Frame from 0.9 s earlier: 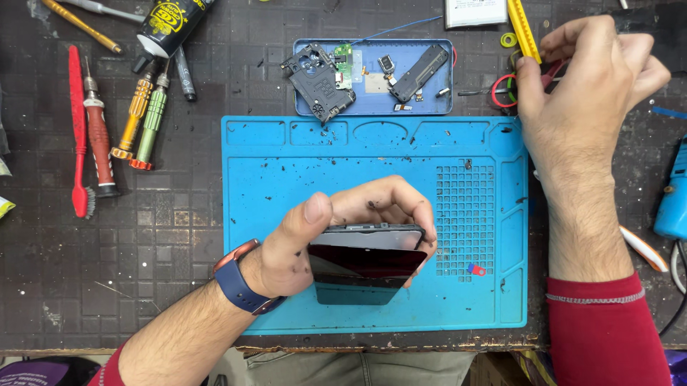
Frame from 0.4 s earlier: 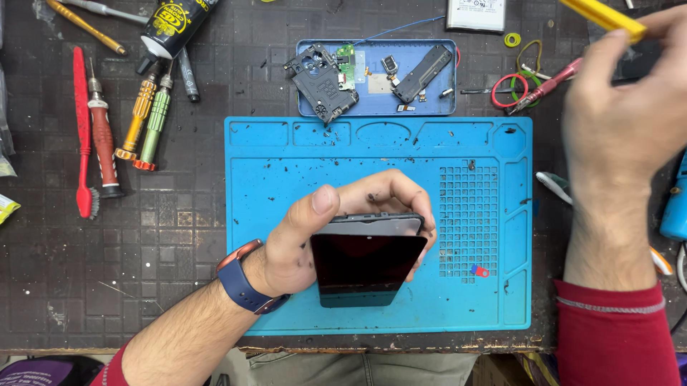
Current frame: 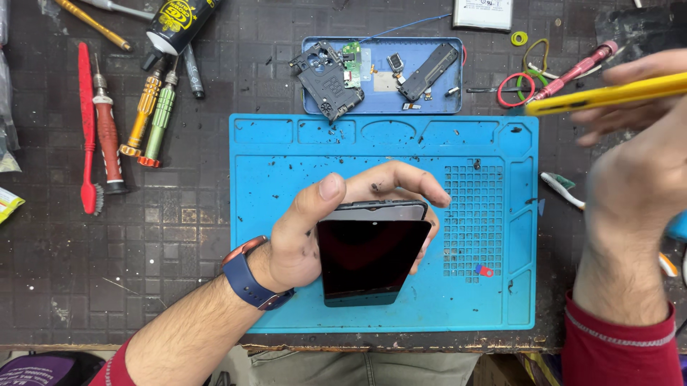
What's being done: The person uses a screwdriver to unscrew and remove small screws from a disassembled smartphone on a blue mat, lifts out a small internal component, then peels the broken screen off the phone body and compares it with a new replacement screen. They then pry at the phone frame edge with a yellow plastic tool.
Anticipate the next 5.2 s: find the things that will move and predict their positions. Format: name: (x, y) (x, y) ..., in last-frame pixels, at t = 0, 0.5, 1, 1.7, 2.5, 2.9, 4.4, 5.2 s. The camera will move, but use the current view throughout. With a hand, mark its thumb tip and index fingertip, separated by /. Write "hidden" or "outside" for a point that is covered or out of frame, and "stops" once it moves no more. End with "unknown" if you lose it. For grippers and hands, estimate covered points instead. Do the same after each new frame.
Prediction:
black smartphone with loose screen: (370, 252) (352, 232) (358, 234) (361, 237) (360, 244) (360, 246) (362, 256) (358, 253)
yellow utility knife: (617, 94) (538, 100) (537, 269) (523, 275) (544, 263) (547, 261) (553, 214) (540, 289)
left hand: (325, 177)/(431, 206) (293, 187)/(395, 177) (301, 183)/(386, 178) (307, 187)/(389, 197) (314, 185)/(355, 217) (316, 188)/(361, 215) (326, 187)/(372, 223) (286, 214)/(378, 229)
right hand: (666, 95)/(608, 101) (500, 125)/(517, 105) (490, 264)/(522, 230) (479, 280)/(501, 244) (500, 241)/(533, 218) (502, 241)/(531, 219) (513, 208)/(531, 207) (494, 284)/(527, 254)

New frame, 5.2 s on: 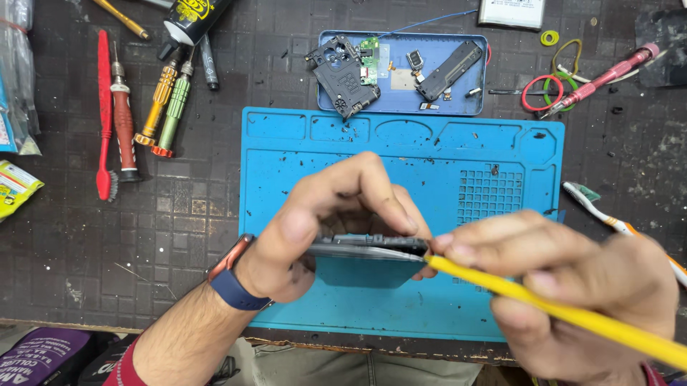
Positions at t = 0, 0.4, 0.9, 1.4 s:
black smartphone with loose screen: (367, 257) (361, 289) (378, 285) (393, 267)
yellow utility knife: (558, 308) (485, 355) (547, 335) (638, 284)
left hand: (295, 216)/(389, 232) (280, 269)/(431, 270) (310, 300)/(428, 264) (309, 311)/(441, 238)
right hand: (508, 299)/(546, 269) (484, 339)/(463, 298) (553, 353)/(554, 316) (636, 335)/(606, 270)

